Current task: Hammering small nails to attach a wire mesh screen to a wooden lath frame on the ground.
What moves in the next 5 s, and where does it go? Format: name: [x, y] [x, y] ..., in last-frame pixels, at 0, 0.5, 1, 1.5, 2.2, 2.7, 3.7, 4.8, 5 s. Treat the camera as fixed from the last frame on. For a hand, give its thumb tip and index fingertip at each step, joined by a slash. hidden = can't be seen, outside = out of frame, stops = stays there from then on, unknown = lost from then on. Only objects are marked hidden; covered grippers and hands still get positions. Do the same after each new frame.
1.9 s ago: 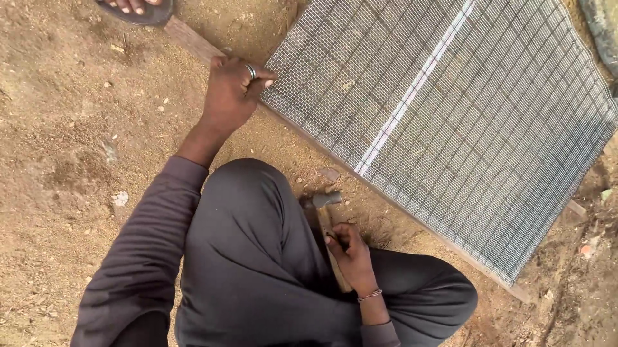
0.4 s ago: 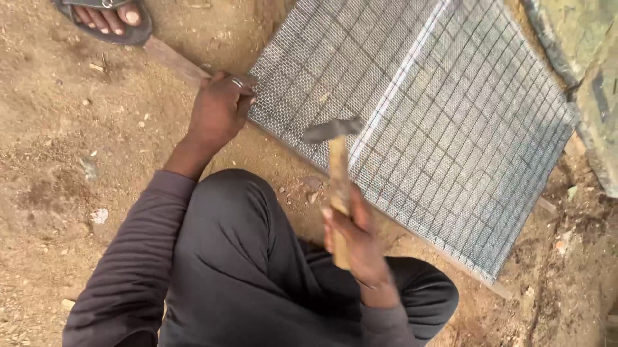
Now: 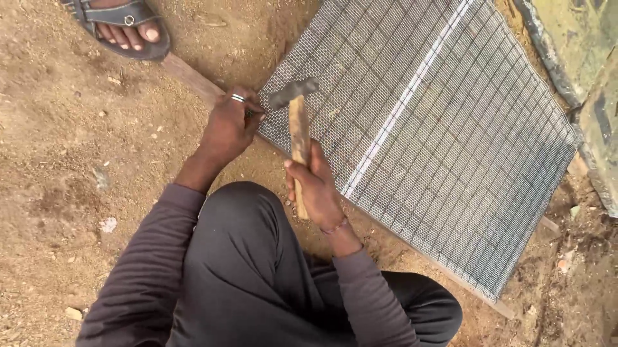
wooden-handled hammer: [298, 135] [299, 139] [304, 136] [293, 138] [315, 130] [295, 137] [299, 141] [283, 139] [304, 145]
left hand: [261, 115]/[254, 99] [260, 116]/[258, 109] [261, 119]/[255, 103] [259, 117]/[258, 112] [277, 154]/[235, 83] [275, 153]/[235, 84] [271, 149]/[239, 86] [268, 150]/[237, 82] [269, 148]/[240, 81]
right hand: [287, 161]/[293, 145] [287, 164]/[294, 146] [289, 165]/[297, 146] [285, 170]/[293, 150] [304, 164]/[303, 145] [287, 166]/[292, 155] [292, 164]/[296, 146] [282, 170]/[295, 147] [290, 175]/[303, 156]

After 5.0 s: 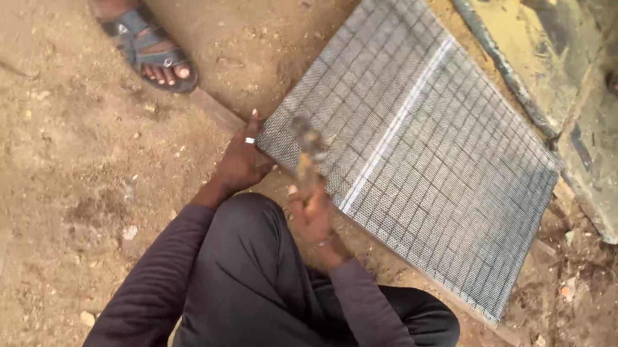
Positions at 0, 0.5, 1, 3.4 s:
wooden-handled hammer: [306, 164] [389, 258] outside hidden
wire mesh screen on wooden frame: [412, 158] [444, 157] [444, 174] [442, 183]
left hand: [275, 169]/[252, 111] [288, 133]/[262, 90] [300, 119]/[266, 111] [274, 114]/[259, 121]
right hand: [293, 190]/[305, 174] [377, 282]/[387, 265] outside [499, 306]/[511, 314]

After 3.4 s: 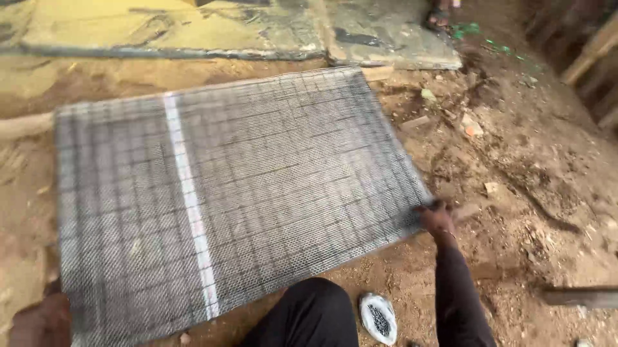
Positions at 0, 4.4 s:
wire mesh screen on wooden frame: [237, 193] [258, 175]
left hand: [39, 303]/[37, 321] [141, 271]/[140, 269]

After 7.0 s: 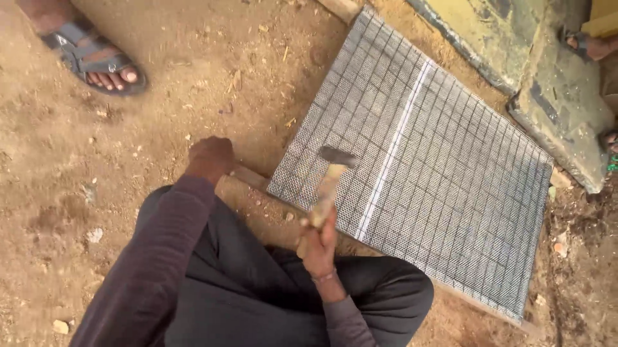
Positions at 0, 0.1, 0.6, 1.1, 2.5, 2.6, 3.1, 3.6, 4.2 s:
wooden-handled hammer: [325, 193] [347, 199] [344, 190] [331, 190] [293, 196] [293, 197] [311, 210] [309, 250] [322, 251]
right hand: [306, 223]/[318, 197] [313, 224]/[323, 209] [310, 217]/[319, 199] [306, 222]/[310, 206] [290, 225]/[293, 211] [291, 228]/[293, 212] [306, 242]/[309, 241] [327, 274]/[331, 258] [408, 329]/[410, 325]

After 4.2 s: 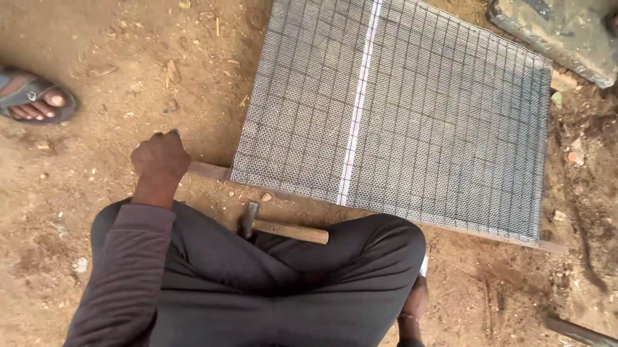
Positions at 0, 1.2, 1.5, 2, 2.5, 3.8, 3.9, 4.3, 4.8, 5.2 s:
wooden-handled hammer: [280, 228] [280, 228] [280, 228] [281, 238] [272, 237] [319, 235] [318, 223] [272, 115] [272, 110] [274, 106]
left hand: [177, 151]/[174, 147] [329, 263]/[318, 251] [309, 256]/[309, 249] [257, 166]/[257, 160] [253, 100]/[254, 93] [257, 96]/[257, 92] [257, 96]/[253, 82] [256, 100]/[237, 63] [253, 101]/[232, 57] [245, 100]/[224, 56]
right hand: [408, 278]/[410, 274] [377, 270]/[389, 251] [314, 250]/[326, 220] [291, 251]/[294, 224] [286, 264]/[295, 251] [322, 259]/[321, 261] [317, 254]/[319, 248] [283, 140]/[281, 140] [274, 132]/[274, 135] [281, 129]/[278, 131]

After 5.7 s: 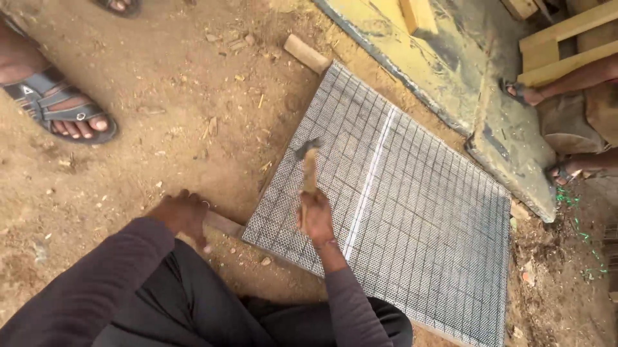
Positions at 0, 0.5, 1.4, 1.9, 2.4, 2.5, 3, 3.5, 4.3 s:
wooden-handled hammer: [309, 176] [312, 174] [359, 129] [340, 131] [314, 173] [326, 168] [307, 184] [311, 182] [266, 233]
left hand: [213, 234]/[214, 191] [212, 217]/[213, 191] [202, 245]/[215, 196] [205, 241]/[217, 193] [197, 231]/[219, 187] [198, 223]/[218, 185] [201, 214]/[221, 184] [201, 223]/[220, 189] [193, 200]/[202, 190]
right hand: [301, 189]/[299, 191] [314, 186]/[311, 188] [345, 149]/[340, 151] [334, 144]/[327, 146] [318, 192]/[309, 186] [323, 185]/[317, 183] [300, 201]/[301, 192] [305, 203]/[302, 205] [393, 322]/[395, 315]

